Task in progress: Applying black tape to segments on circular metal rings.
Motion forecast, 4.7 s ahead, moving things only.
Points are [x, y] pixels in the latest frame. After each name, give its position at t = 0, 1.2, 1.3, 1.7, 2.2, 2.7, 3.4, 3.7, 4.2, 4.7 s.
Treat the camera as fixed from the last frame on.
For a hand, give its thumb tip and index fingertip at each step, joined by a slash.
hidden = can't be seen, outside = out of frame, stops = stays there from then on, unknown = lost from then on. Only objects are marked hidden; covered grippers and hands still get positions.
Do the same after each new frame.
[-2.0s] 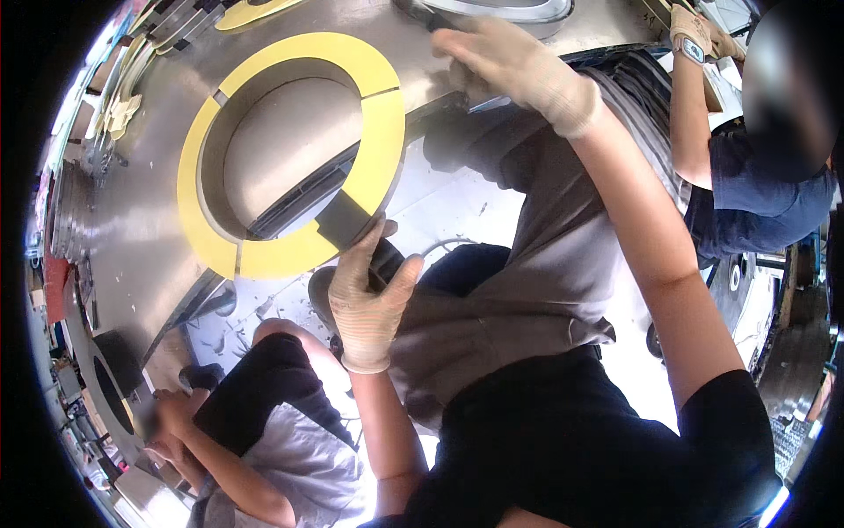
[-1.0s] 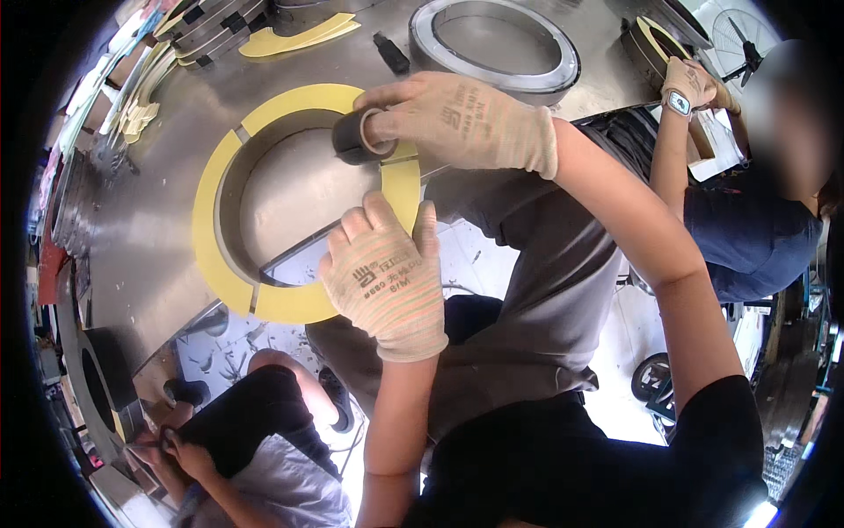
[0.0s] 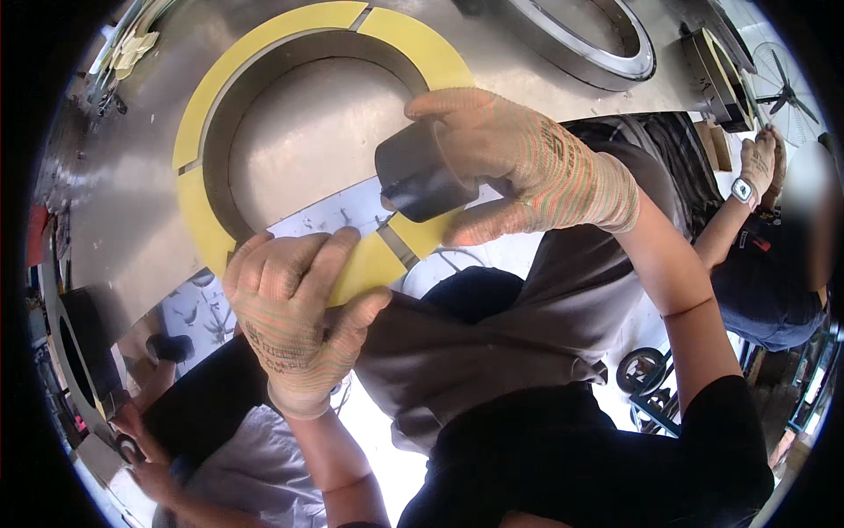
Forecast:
black tape roll: [425, 169] [385, 179] [381, 177] [381, 175] [552, 179] [463, 320] [464, 359] [468, 347] [429, 346] [428, 318]
left hand: [401, 299]/[350, 237] [378, 285]/[348, 234] [382, 282]/[348, 232] [410, 265]/[359, 224] [406, 253]/[367, 210] [443, 452]/[323, 303] [515, 434]/[430, 401] [475, 409]/[443, 359] [395, 307]/[368, 301] [358, 238]/[334, 232]
right hand: [453, 241]/[476, 183] [440, 249]/[382, 163] [433, 248]/[378, 162] [434, 243]/[395, 165] [558, 237]/[543, 179] [485, 388]/[477, 336] [478, 408]/[477, 367] [468, 400]/[465, 361] [444, 413]/[437, 338] [446, 376]/[423, 350]

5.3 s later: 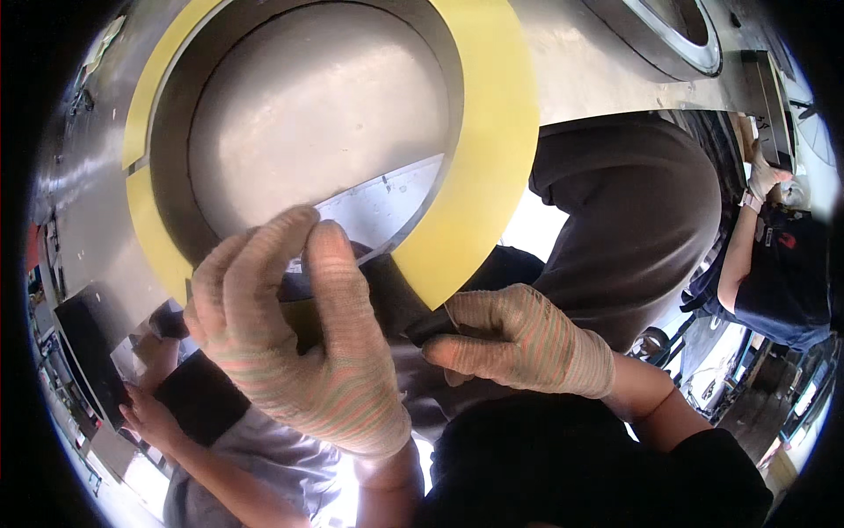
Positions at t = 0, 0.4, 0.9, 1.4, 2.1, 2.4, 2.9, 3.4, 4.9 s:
metal ring with yellow segments: [327, 132] [320, 151] [336, 156] [325, 149] [323, 131] [323, 131] [323, 131] [321, 149] [368, 204]
black tape roll: [438, 337] [427, 296] [427, 296] [427, 296] [427, 296] [427, 296] [441, 249] [368, 193] [411, 223]
left hand: [335, 255]/[276, 229] [360, 357]/[277, 286] [390, 373]/[319, 288] [432, 333]/[397, 272] [452, 283]/[364, 236] [458, 281]/[377, 234] [480, 293]/[374, 236] [323, 333]/[317, 240] [381, 365]/[368, 261]
right hand: [437, 357]/[432, 332] [511, 326]/[503, 246] [489, 308]/[435, 219] [456, 274]/[410, 193] outside [511, 372]/[493, 291] [410, 290]/[411, 242] [418, 248]/[389, 217] [432, 283]/[426, 247]

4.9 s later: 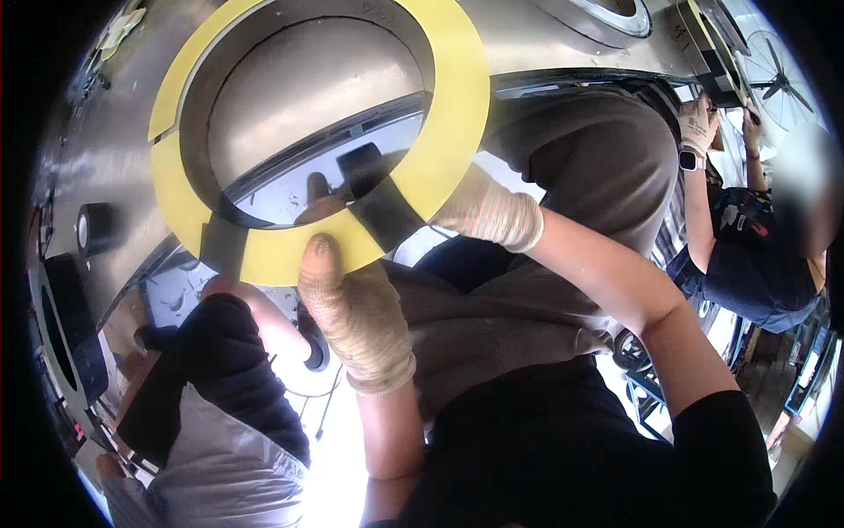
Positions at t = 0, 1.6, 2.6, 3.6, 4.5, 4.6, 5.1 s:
metal ring with yellow segments: [319, 121] [318, 120] [303, 89] [301, 81] stops
black tape roll: [361, 166] hidden [307, 152] [330, 225] [334, 219] [333, 219] [324, 213]
black-handled knife: hidden hidden outside [540, 216] [388, 249] [380, 243] [363, 235]
left hand: [314, 236]/[320, 184] [257, 311]/[270, 243] [346, 237]/[337, 205] [356, 222]/[297, 179] [362, 218]/[336, 195] [355, 219]/[332, 196] [347, 214]/[318, 193]
right hand: [383, 226]/[378, 196] [432, 248]/[421, 240] [400, 25]/outside [511, 232]/[469, 207] [363, 262]/[381, 288] [358, 254]/[381, 283] [339, 234]/[358, 266]

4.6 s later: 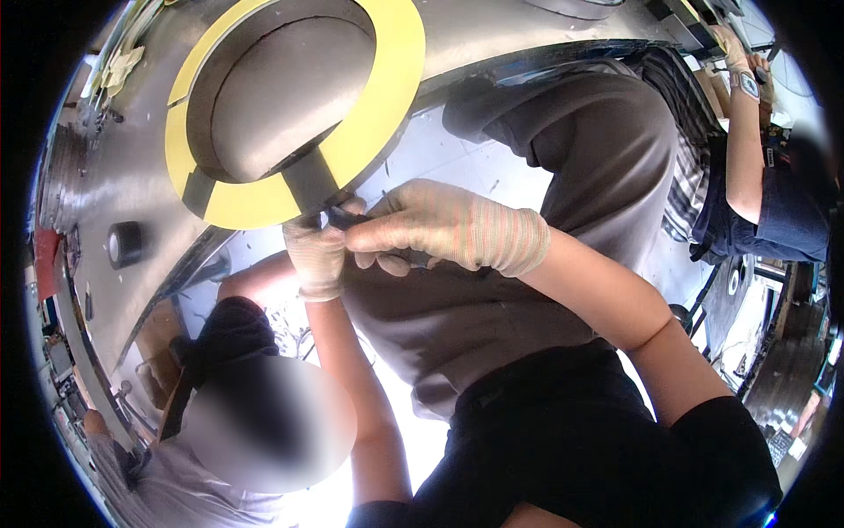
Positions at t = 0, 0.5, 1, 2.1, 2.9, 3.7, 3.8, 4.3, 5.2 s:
metal ring with yellow segments: [293, 99] [293, 99] [293, 99] [293, 99] [288, 88] [305, 81] [311, 75] [336, 54] [336, 54]
black tape roll: [336, 214] [331, 209] [370, 253] [443, 258] outside [399, 78] [403, 79] [416, 73] [418, 58]
black-handled knife: [359, 224] [353, 221] [504, 53] outside stops
left hand: [356, 212]/[336, 194] [353, 210]/[326, 193] [396, 276]/[354, 218] [451, 253]/[418, 217] [405, 137]/[359, 107] [407, 168]/[335, 130] [403, 177]/[329, 130] [407, 162]/[344, 104] [359, 166]/[306, 123]
right hand: [350, 240]/[381, 267] [339, 226]/[362, 254] [482, 80]/[496, 85] [462, 296]/[448, 257] outside [442, 96]/[414, 64] [448, 104]/[417, 64] [444, 114]/[406, 59] [482, 119]/[400, 50]

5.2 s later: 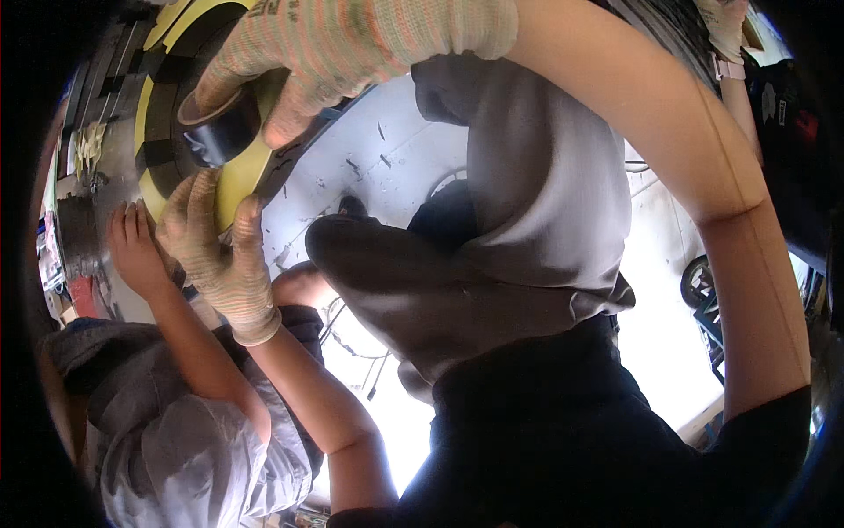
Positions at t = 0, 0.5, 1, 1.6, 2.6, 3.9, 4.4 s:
black tape roll: [220, 125] [238, 121] [274, 173] [305, 279] [328, 247] [295, 260] [310, 231]
left hand: [266, 197]/[217, 171] [292, 172]/[224, 162] [274, 221]/[172, 192] [347, 329]/[221, 294] [343, 357]/[244, 284] [228, 178]/[219, 168] [205, 171]/[196, 173]
right hand: [309, 144]/[215, 117] [293, 146]/[237, 112] [334, 300]/[272, 195] [368, 333]/[327, 285] [371, 307]/[360, 266] [336, 312]/[298, 275] [311, 263]/[335, 253]

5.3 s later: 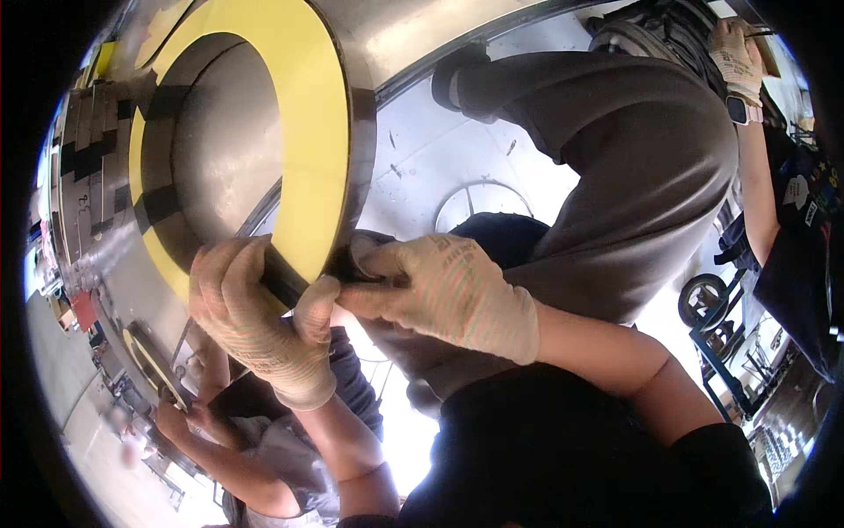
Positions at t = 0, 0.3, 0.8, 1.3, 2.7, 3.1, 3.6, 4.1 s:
metal ring with yellow segments: [244, 145] [244, 145] [244, 145] [255, 169] [260, 179] [264, 180] [245, 160] [252, 162]
black tape roll: [367, 257] [353, 235] [367, 219] [328, 201] hidden [291, 241] [312, 381] hidden
left hand: [360, 283]/[263, 240] [367, 271]/[271, 236] [265, 375]/[204, 314] [249, 325]/[265, 244] [264, 326]/[276, 247] [278, 321]/[289, 266] [232, 297]/[257, 235] [360, 259]/[323, 228]
right hand: [351, 303]/[372, 280] [343, 277]/[345, 242] [354, 260]/[338, 255] [373, 241]/[338, 217] [360, 279]/[375, 257] [472, 280]/[412, 258] [325, 431]/[356, 376] [349, 283]/[383, 248]

